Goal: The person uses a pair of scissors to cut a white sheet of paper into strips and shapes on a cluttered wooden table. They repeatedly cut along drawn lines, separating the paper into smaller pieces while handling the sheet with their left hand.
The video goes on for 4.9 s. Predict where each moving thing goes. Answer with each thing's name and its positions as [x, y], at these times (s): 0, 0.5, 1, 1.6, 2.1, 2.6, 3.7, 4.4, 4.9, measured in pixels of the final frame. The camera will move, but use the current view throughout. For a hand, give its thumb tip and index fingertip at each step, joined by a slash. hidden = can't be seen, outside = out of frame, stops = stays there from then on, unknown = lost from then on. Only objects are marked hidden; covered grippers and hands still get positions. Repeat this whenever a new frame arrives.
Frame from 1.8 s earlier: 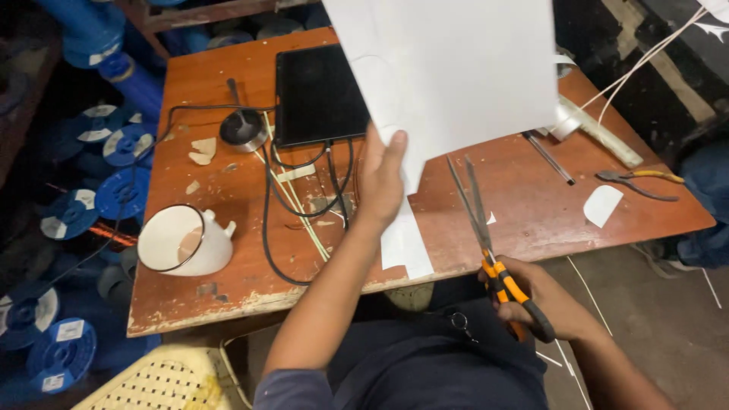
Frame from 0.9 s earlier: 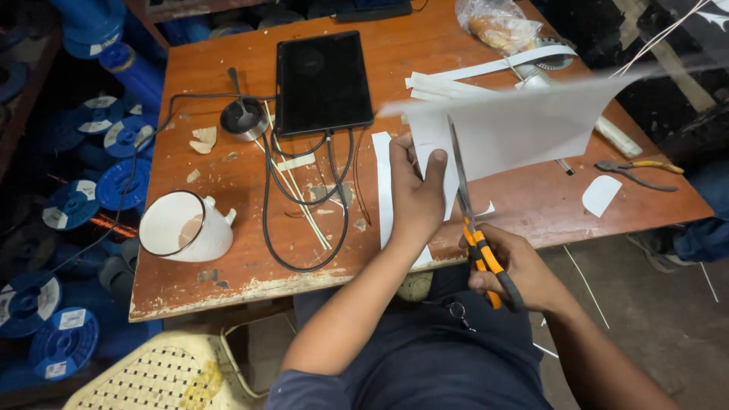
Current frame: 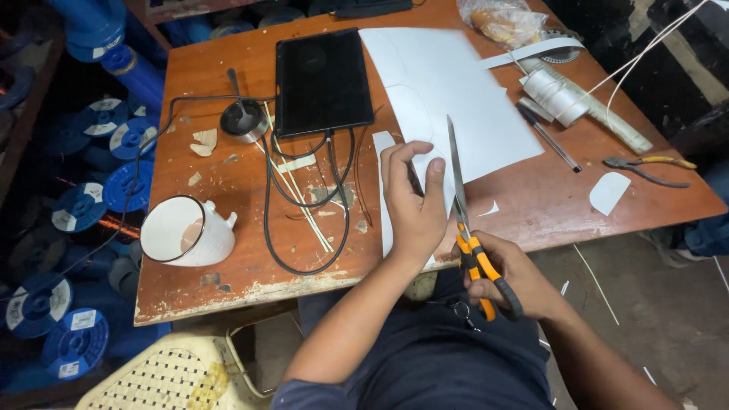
large white paper sheet: [448, 102] [442, 109] [439, 99] [442, 95] [458, 84] [462, 85] [474, 87] [486, 108] [478, 93]
left hand: [433, 160]/[427, 148] [435, 163]/[425, 150] [422, 169]/[422, 149] [419, 176]/[407, 146] [417, 184]/[397, 124] [417, 188]/[396, 128] [432, 198]/[414, 127] [431, 156]/[425, 108] [431, 159]/[425, 109]
right hand: [464, 296]/[455, 264] [463, 296]/[459, 262] [458, 287]/[457, 263] [453, 286]/[454, 266] [450, 288]/[453, 266] [451, 287]/[453, 265] [439, 271]/[449, 256] [437, 263]/[447, 248] [433, 262]/[444, 246]

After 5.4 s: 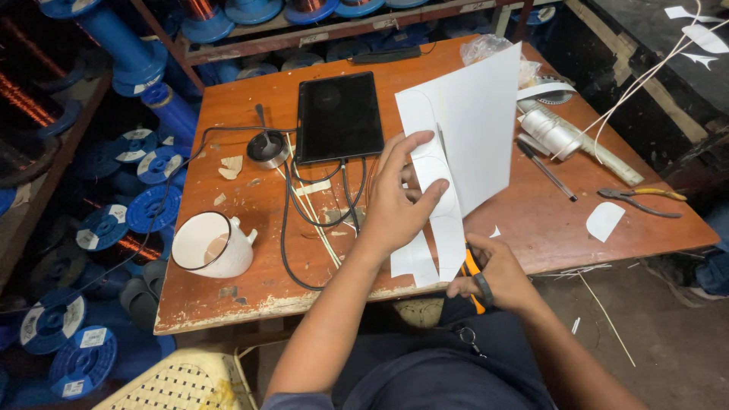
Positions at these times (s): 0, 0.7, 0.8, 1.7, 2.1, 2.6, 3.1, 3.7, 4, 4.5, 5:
orange-handled scissors: [468, 257] [476, 264] [476, 264] [479, 236] [468, 212] [519, 204] [504, 162] [513, 183] [522, 181] [532, 220] [513, 269]
large white paper sheet: [465, 131] [476, 126] [474, 126] [489, 142] [518, 207] [521, 236] [499, 200] [509, 196] stops
white paper strip with drawn curves: hidden hidden hidden hidden [423, 172] [360, 257] [393, 264] [400, 252] [386, 249] [399, 256] [423, 251]
left hand: [437, 183]/[428, 139] [440, 189]/[433, 141] [442, 189]/[434, 140] [449, 198]/[432, 124] [429, 183]/[406, 122] [362, 234]/[346, 192] [399, 251]/[390, 219] [404, 249]/[396, 221] [396, 247]/[367, 208] [407, 264]/[368, 211] [430, 250]/[388, 214]
right hand: [440, 292]/[444, 254] [452, 265]/[447, 237] [450, 265]/[444, 241] [447, 268]/[450, 230] [453, 251]/[459, 229] [534, 234]/[536, 206] [501, 188]/[516, 174] [531, 207]/[540, 194] [520, 216]/[532, 189] [512, 268]/[502, 235] [488, 320]/[487, 279]

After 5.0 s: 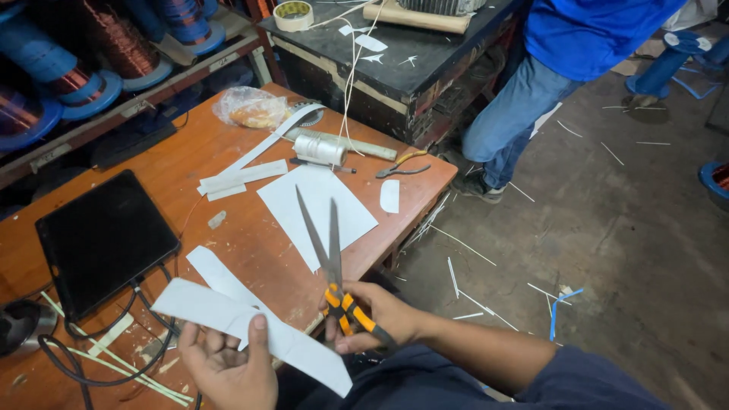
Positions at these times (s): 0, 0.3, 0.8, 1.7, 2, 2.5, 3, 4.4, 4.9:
orange-handled scissors: [335, 289] [337, 259] [329, 246] [331, 341] [324, 335] [322, 337] [323, 340] [341, 345] [330, 347]
white paper strip with drawn curves: [253, 327] [259, 338] [231, 350] outside outside outside outside outside [176, 398]
left hand: [258, 321]/[194, 317] [248, 332]/[195, 338] [216, 349]/[186, 360] [263, 334]/[255, 333] [264, 337]/[256, 335] [268, 336]/[259, 338] [267, 337]/[256, 335] [270, 348]/[268, 344] [280, 347]/[283, 343]
right hand: [338, 350]/[322, 311] [334, 317]/[329, 286] [321, 320]/[307, 280] outside/[337, 364] outside/[328, 356] outside/[327, 359] [348, 407]/[329, 364] [373, 404]/[344, 359] outside/[333, 360]

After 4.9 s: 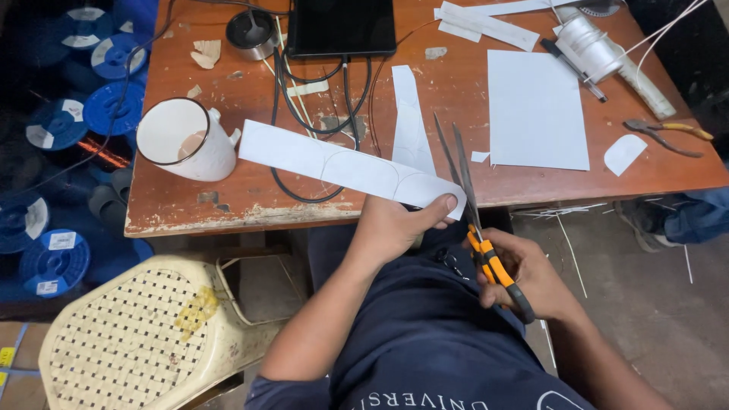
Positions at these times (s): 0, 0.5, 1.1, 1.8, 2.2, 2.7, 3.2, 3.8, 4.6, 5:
orange-handled scissors: [476, 232] [473, 234] [469, 233] [470, 241] [467, 244] [463, 247] [457, 248] [455, 245] [457, 244] [445, 247]
white paper strip with drawn curves: [351, 169] [347, 169] [343, 169] [340, 149] [360, 154] [398, 186] [391, 105] [406, 120] [415, 117] [408, 111]
left hand: [455, 198]/[451, 197] [450, 202]/[448, 200] [450, 198]/[447, 201] [440, 201]/[438, 208] [440, 204]/[435, 217] [431, 202]/[428, 214] [420, 181]/[425, 212] [429, 192]/[422, 223] [434, 195]/[427, 228] [420, 193]/[423, 212]
right hand: [473, 303]/[464, 244] [474, 307]/[464, 248] [474, 300]/[458, 255] [470, 298]/[462, 261] [468, 298]/[459, 255] [465, 310]/[457, 267] [456, 301]/[452, 274] [454, 306]/[445, 268] [449, 296]/[444, 255] [441, 300]/[441, 261]

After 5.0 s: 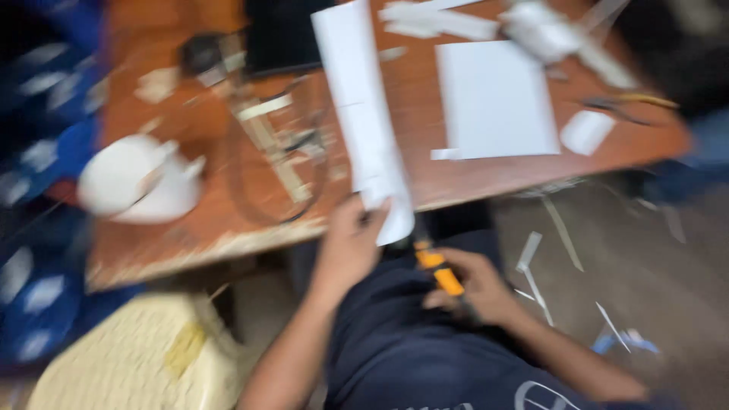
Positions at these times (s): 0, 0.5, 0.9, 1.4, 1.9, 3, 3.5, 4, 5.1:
orange-handled scissors: [425, 248] [422, 241] [433, 240] [433, 234] [435, 234] [434, 239] [437, 233] [439, 238] [424, 229]
white paper strip with drawn curves: [364, 120] [378, 144] [377, 111] [396, 130] [407, 119] [435, 115] [460, 123] [472, 141] [444, 162]
left hand: [388, 200]/[394, 218] [385, 188]/[391, 200] [397, 184]/[399, 198] [401, 188]/[400, 210] [402, 187]/[401, 211] [401, 194]/[399, 208] [412, 204]/[407, 217] [402, 201]/[393, 216] [388, 187]/[391, 192]
right hand: [427, 303]/[423, 263] [422, 292]/[422, 259] [430, 290]/[426, 258] [428, 289]/[421, 252] [429, 284]/[426, 255] [433, 293]/[427, 257] [436, 288]/[426, 253] [440, 295]/[430, 258] [424, 271]/[421, 257]

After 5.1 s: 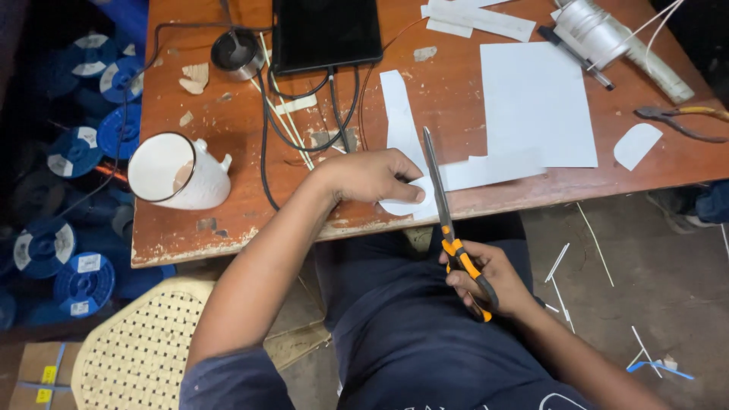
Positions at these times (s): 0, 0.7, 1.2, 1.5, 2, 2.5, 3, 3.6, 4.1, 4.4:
orange-handled scissors: [449, 236] [511, 248] [513, 248] [520, 245] [547, 249] [535, 252] [525, 242] [537, 249] [488, 266] [482, 232]
white paper strip with drawn curves: [478, 172] [478, 172] [478, 172] [478, 172] [478, 172] [478, 172] [478, 172] [463, 112] [370, 148] [398, 186]
rounded white paper cutout: [637, 146] [644, 148] [652, 201] outside outside outside hidden hidden hidden hidden
rounded white paper cutout: [404, 202] hidden hidden hidden outside hidden hidden hidden hidden hidden
left hand: [414, 192]/[417, 196] [625, 156]/[660, 117] [617, 201]/[640, 167] outside unknown
right hand: [446, 279]/[443, 264] [507, 286]/[492, 271] [511, 284]/[494, 266] [518, 288]/[501, 268] [538, 290]/[526, 267] [529, 296]/[517, 267] [514, 301]/[501, 251] [520, 302]/[511, 259] [486, 328]/[477, 273] [476, 305]/[462, 249]

